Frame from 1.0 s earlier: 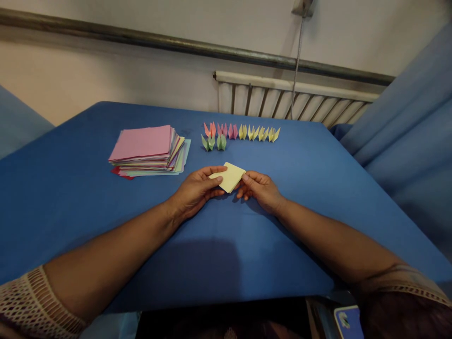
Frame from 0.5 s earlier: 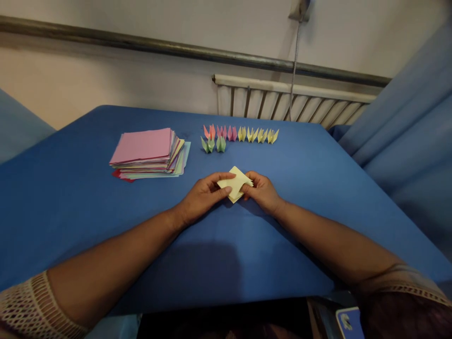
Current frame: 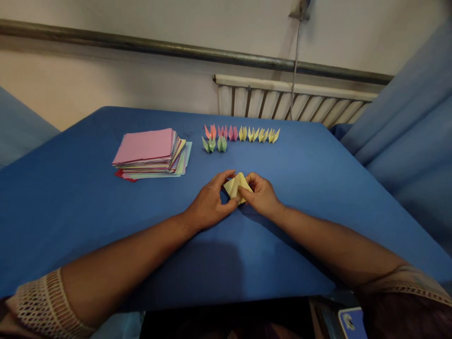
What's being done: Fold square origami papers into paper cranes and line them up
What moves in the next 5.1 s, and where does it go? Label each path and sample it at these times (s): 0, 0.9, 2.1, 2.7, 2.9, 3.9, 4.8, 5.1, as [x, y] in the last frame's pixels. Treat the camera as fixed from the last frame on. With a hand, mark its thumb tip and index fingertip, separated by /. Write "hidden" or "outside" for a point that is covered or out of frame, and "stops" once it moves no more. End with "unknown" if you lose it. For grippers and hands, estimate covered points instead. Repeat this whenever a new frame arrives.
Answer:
yellow origami paper: [237, 186] [236, 190] [233, 184] [234, 187] [236, 188] [237, 181] [226, 183] [227, 184]
left hand: [238, 200]/[237, 173] [227, 185]/[224, 185] [226, 182]/[221, 175] [230, 184]/[225, 184] [235, 192]/[232, 185] [231, 189]/[226, 173] [228, 179]/[225, 174] [229, 180]/[225, 174]
right hand: [238, 189]/[244, 188] [240, 192]/[234, 175] [242, 186]/[239, 188] [237, 192]/[240, 183] [240, 186]/[242, 177] [245, 177]/[250, 177] [237, 187]/[231, 193] [235, 193]/[232, 197]

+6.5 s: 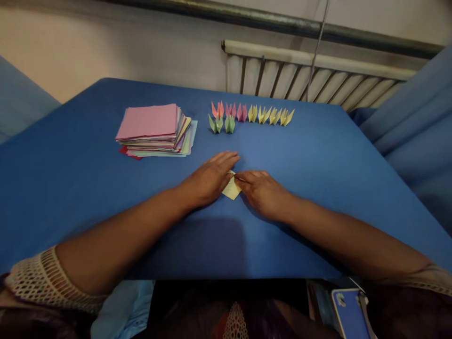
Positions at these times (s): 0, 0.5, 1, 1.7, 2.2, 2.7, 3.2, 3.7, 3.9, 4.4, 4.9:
yellow origami paper: [232, 186] [242, 182] stops
left hand: [234, 178]/[243, 164] [241, 185]/[243, 179] [244, 184]/[240, 179] [247, 182]/[243, 180] [246, 181]/[242, 182] [246, 181]/[241, 183] [244, 183]/[240, 186] [249, 186]/[245, 180] [247, 184]/[243, 181] [245, 180]/[242, 182] [244, 180]/[241, 181]
right hand: [241, 191]/[229, 188] [272, 172]/[263, 171] [269, 179]/[254, 177] [263, 188]/[249, 180] [263, 189]/[251, 180] [270, 188]/[257, 181] [259, 191]/[254, 177] [264, 190]/[256, 185] [262, 193]/[253, 184] [265, 194]/[254, 181] [264, 192]/[255, 179]

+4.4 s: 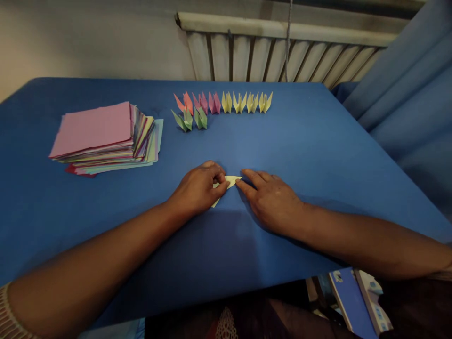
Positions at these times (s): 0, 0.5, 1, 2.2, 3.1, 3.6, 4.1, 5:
left hand: [227, 183]/[224, 185] [226, 183]/[223, 185] [226, 184]/[223, 184] [228, 184]/[229, 182] [231, 185]/[231, 180] [230, 186]/[230, 184] [229, 187]/[229, 186] [218, 200]/[228, 193]
right hand: [250, 196]/[237, 182] [249, 194]/[238, 181] [250, 193]/[240, 178] [245, 194]/[244, 179] [247, 196]/[232, 179] [247, 194]/[240, 179] [244, 197]/[244, 180] [238, 203]/[228, 183]

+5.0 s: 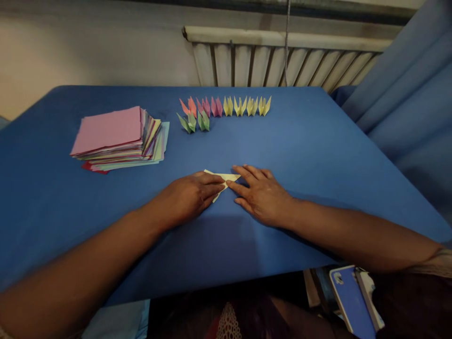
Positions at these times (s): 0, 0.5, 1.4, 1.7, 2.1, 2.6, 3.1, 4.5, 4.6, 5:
yellow origami paper: [222, 182] [221, 183] [218, 187] [213, 175] [218, 188] [217, 167] [222, 176] [229, 174] stops
left hand: [218, 196]/[228, 190] [213, 206]/[229, 189] [210, 197]/[221, 191] [210, 180]/[213, 177] [224, 189]/[224, 182] [213, 171]/[212, 167] [209, 169]/[203, 153] [224, 185]/[222, 187] [223, 183]/[220, 186] [221, 182]/[220, 181]
right hand: [237, 199]/[228, 180] [243, 190]/[242, 172] [221, 205]/[220, 183] [221, 181]/[219, 179] [226, 182]/[228, 183] [218, 181]/[223, 174] [230, 174]/[231, 164] [240, 185]/[241, 185] [241, 182]/[242, 184] [242, 179]/[242, 181]

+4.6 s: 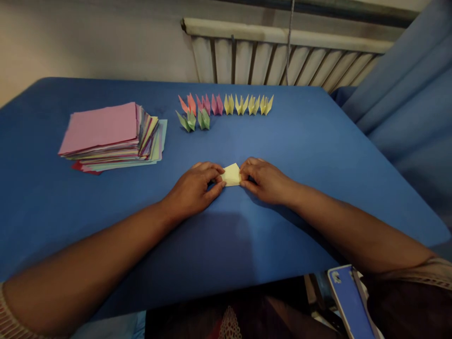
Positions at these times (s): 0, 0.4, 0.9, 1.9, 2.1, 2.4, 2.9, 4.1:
yellow origami paper: [231, 175] [230, 175] [231, 176] [228, 180] [227, 183] [227, 184] [226, 182] [222, 183]
left hand: [224, 185]/[221, 188] [223, 183]/[221, 182] [223, 194]/[227, 188] [221, 186]/[226, 180] [221, 191]/[226, 185] [223, 200]/[225, 189] [222, 197]/[220, 194] [208, 195]/[216, 189]
right hand: [242, 184]/[244, 186] [243, 180]/[244, 182] [249, 190]/[243, 194] [236, 202]/[229, 200] [241, 196]/[230, 192] [236, 192]/[231, 187] [235, 194]/[230, 190] [231, 189]/[224, 189]

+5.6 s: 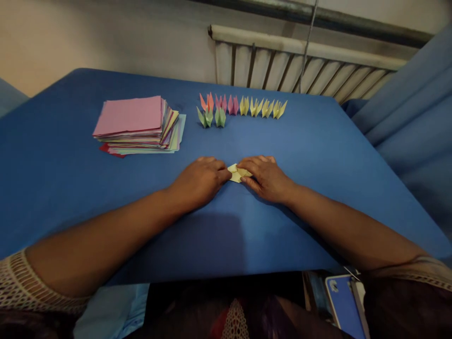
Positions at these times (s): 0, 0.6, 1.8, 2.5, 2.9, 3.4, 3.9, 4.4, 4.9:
right hand: [242, 180]/[236, 171] [248, 183]/[244, 172] [243, 184]/[233, 172] [239, 184]/[231, 181] [239, 184]/[232, 183] [238, 187]/[231, 182] [236, 174]/[235, 178] [237, 172]/[238, 174] [241, 183]/[231, 178]

